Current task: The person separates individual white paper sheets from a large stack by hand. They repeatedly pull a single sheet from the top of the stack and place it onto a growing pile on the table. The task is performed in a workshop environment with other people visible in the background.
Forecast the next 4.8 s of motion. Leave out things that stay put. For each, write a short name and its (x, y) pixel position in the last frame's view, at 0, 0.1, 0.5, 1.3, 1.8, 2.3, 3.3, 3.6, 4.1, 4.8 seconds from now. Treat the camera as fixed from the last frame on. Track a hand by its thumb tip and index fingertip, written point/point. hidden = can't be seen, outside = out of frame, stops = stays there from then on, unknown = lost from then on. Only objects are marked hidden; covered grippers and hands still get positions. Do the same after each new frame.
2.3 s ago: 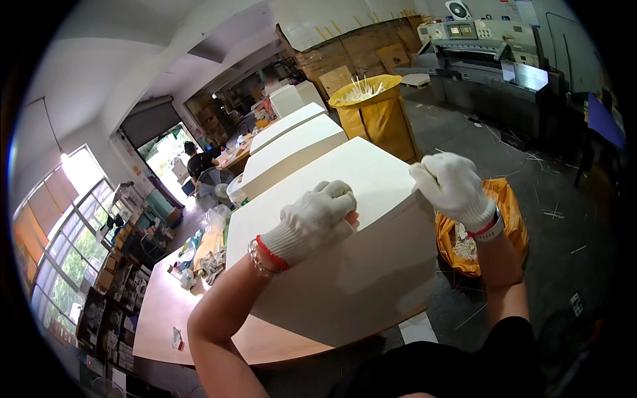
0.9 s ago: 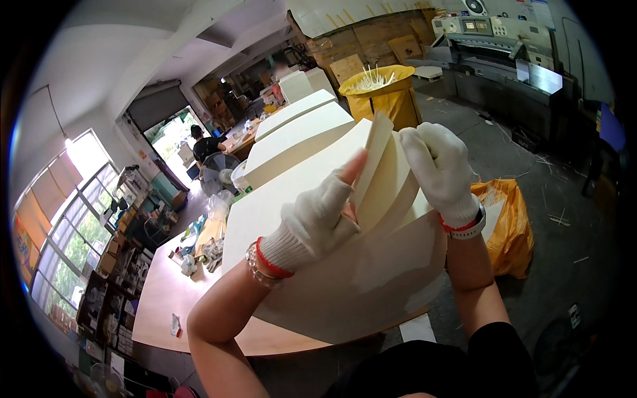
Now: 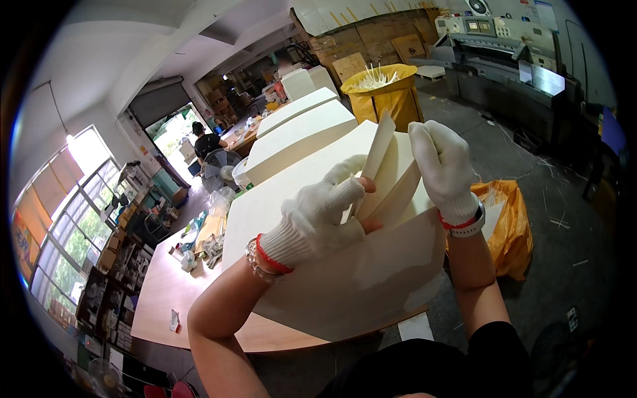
left hand: (366, 224)/(370, 190) (368, 227)/(368, 190) (350, 211)/(368, 195) (363, 218)/(369, 191) (366, 220)/(367, 192) (359, 216)/(362, 197) (361, 224)/(370, 193) (354, 216)/(366, 197) (356, 218)/(372, 193) (363, 230)/(371, 198)
right hand: (410, 135)/(413, 143) (411, 135)/(413, 143) (411, 137)/(415, 147) (416, 136)/(417, 146) (414, 135)/(424, 154) (417, 138)/(429, 159) stops

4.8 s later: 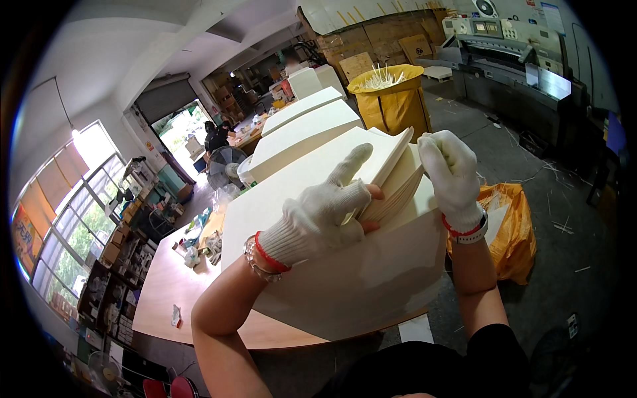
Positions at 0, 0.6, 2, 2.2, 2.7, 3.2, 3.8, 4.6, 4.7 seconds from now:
bunch of white paper sheets: (315, 176) (304, 178) (214, 282) (245, 299) (277, 311) (268, 335) stops
left hand: (363, 230)/(371, 199) (373, 226)/(373, 162) (215, 346)/(209, 335) (257, 344)/(250, 338) (282, 337)/(276, 343) (250, 294)/(238, 267) (243, 287)/(231, 266) (361, 224)/(356, 213) (363, 223)/(358, 215)
right hand: (419, 142)/(427, 161) (390, 123)/(384, 145) (414, 121)/(412, 129) (419, 119)/(417, 126) (417, 122)/(415, 131) (398, 118)/(395, 113) (387, 115)/(380, 117) (444, 187)/(453, 198) (439, 185)/(451, 191)

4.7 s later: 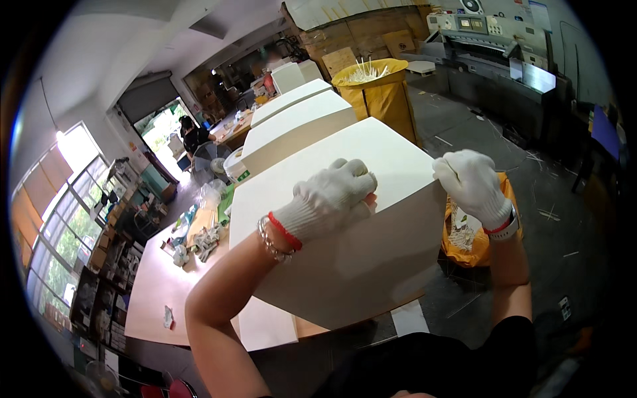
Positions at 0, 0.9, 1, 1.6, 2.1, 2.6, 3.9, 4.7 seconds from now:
left hand: (365, 203)/(359, 194) (372, 211)/(349, 193) (367, 206)/(353, 188) (374, 209)/(367, 172) (364, 202)/(378, 172) (358, 197)/(376, 180) (378, 208)/(364, 181) (374, 205)/(375, 179)
right hand: (436, 164)/(446, 170) (412, 123)/(414, 130) (413, 124)/(415, 129) (415, 123)/(415, 132) (415, 125)/(414, 132) (413, 123)/(421, 142) (415, 129)/(419, 143) (414, 126)/(423, 146)

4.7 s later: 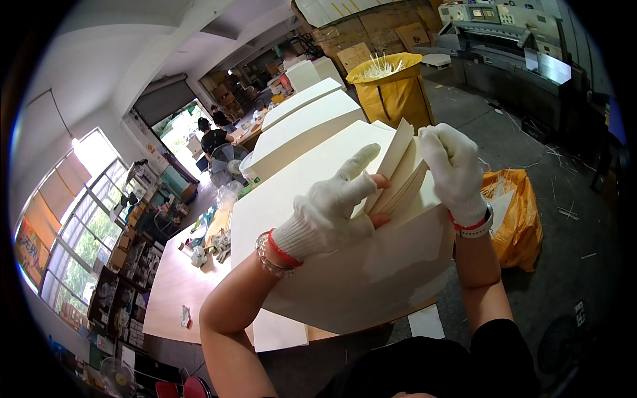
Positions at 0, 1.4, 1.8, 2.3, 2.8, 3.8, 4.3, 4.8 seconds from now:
bunch of white paper sheets: (318, 170) (320, 171) (319, 172) (320, 182) (318, 168) (148, 332) (245, 321) (281, 330)
left hand: (378, 219)/(379, 192) (380, 223)/(366, 206) (374, 215)/(367, 203) (390, 231)/(389, 162) (242, 196)/(224, 178) (235, 348)/(231, 335) (294, 332)/(292, 333) (279, 329)/(263, 332)
right hand: (420, 133)/(432, 154) (423, 134)/(430, 153) (425, 133)/(427, 147) (405, 120)/(398, 147) (423, 133)/(410, 130) (434, 117)/(429, 127) (440, 114)/(438, 125) (449, 121)/(439, 128)

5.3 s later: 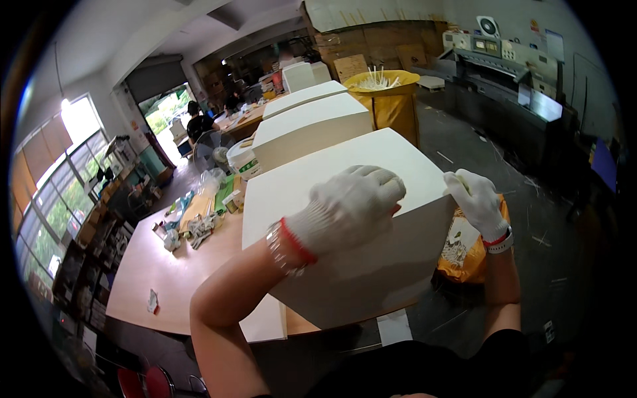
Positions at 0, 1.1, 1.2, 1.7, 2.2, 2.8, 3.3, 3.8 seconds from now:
bunch of white paper sheets: (333, 171) (360, 155) stops
left hand: (382, 210)/(391, 198) (400, 207)/(386, 191) (396, 201)/(391, 184) (394, 210)/(402, 179) (399, 211)/(404, 182) (401, 210)/(406, 183) (388, 196)/(400, 187) (400, 206)/(394, 184)
right hand: (453, 178)/(456, 190) (437, 144)/(439, 151) (435, 143)/(438, 152) (437, 144)/(438, 146) (437, 141)/(438, 146) (436, 145)/(435, 145) (436, 144)/(442, 157) (440, 147)/(437, 148)

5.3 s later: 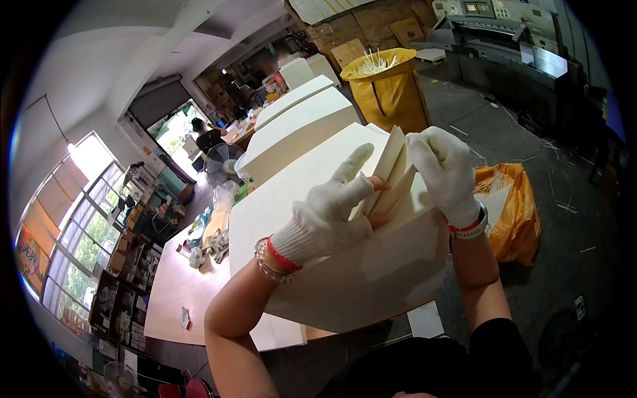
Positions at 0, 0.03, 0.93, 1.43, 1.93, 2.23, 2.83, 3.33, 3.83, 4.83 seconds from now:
bunch of white paper sheets: (316, 174) (315, 174) (309, 180) (306, 183) (296, 177) (297, 212) (204, 293) (278, 306) (267, 322) (267, 322)
left hand: (368, 218)/(379, 193) (366, 218)/(380, 190) (361, 218)/(377, 195) (389, 232)/(381, 166) (227, 209)/(219, 200) (236, 247)/(244, 239) (223, 339)/(221, 328) (291, 329)/(293, 332) (260, 328)/(245, 329) (374, 217)/(370, 215)
right hand: (412, 140)/(419, 157) (412, 140)/(419, 157) (416, 143)/(422, 145) (394, 143)/(389, 159) (413, 135)/(398, 128) (409, 134)/(401, 147) (428, 119)/(423, 131) (439, 121)/(434, 133) (433, 127)/(426, 140) (389, 156)/(395, 151)

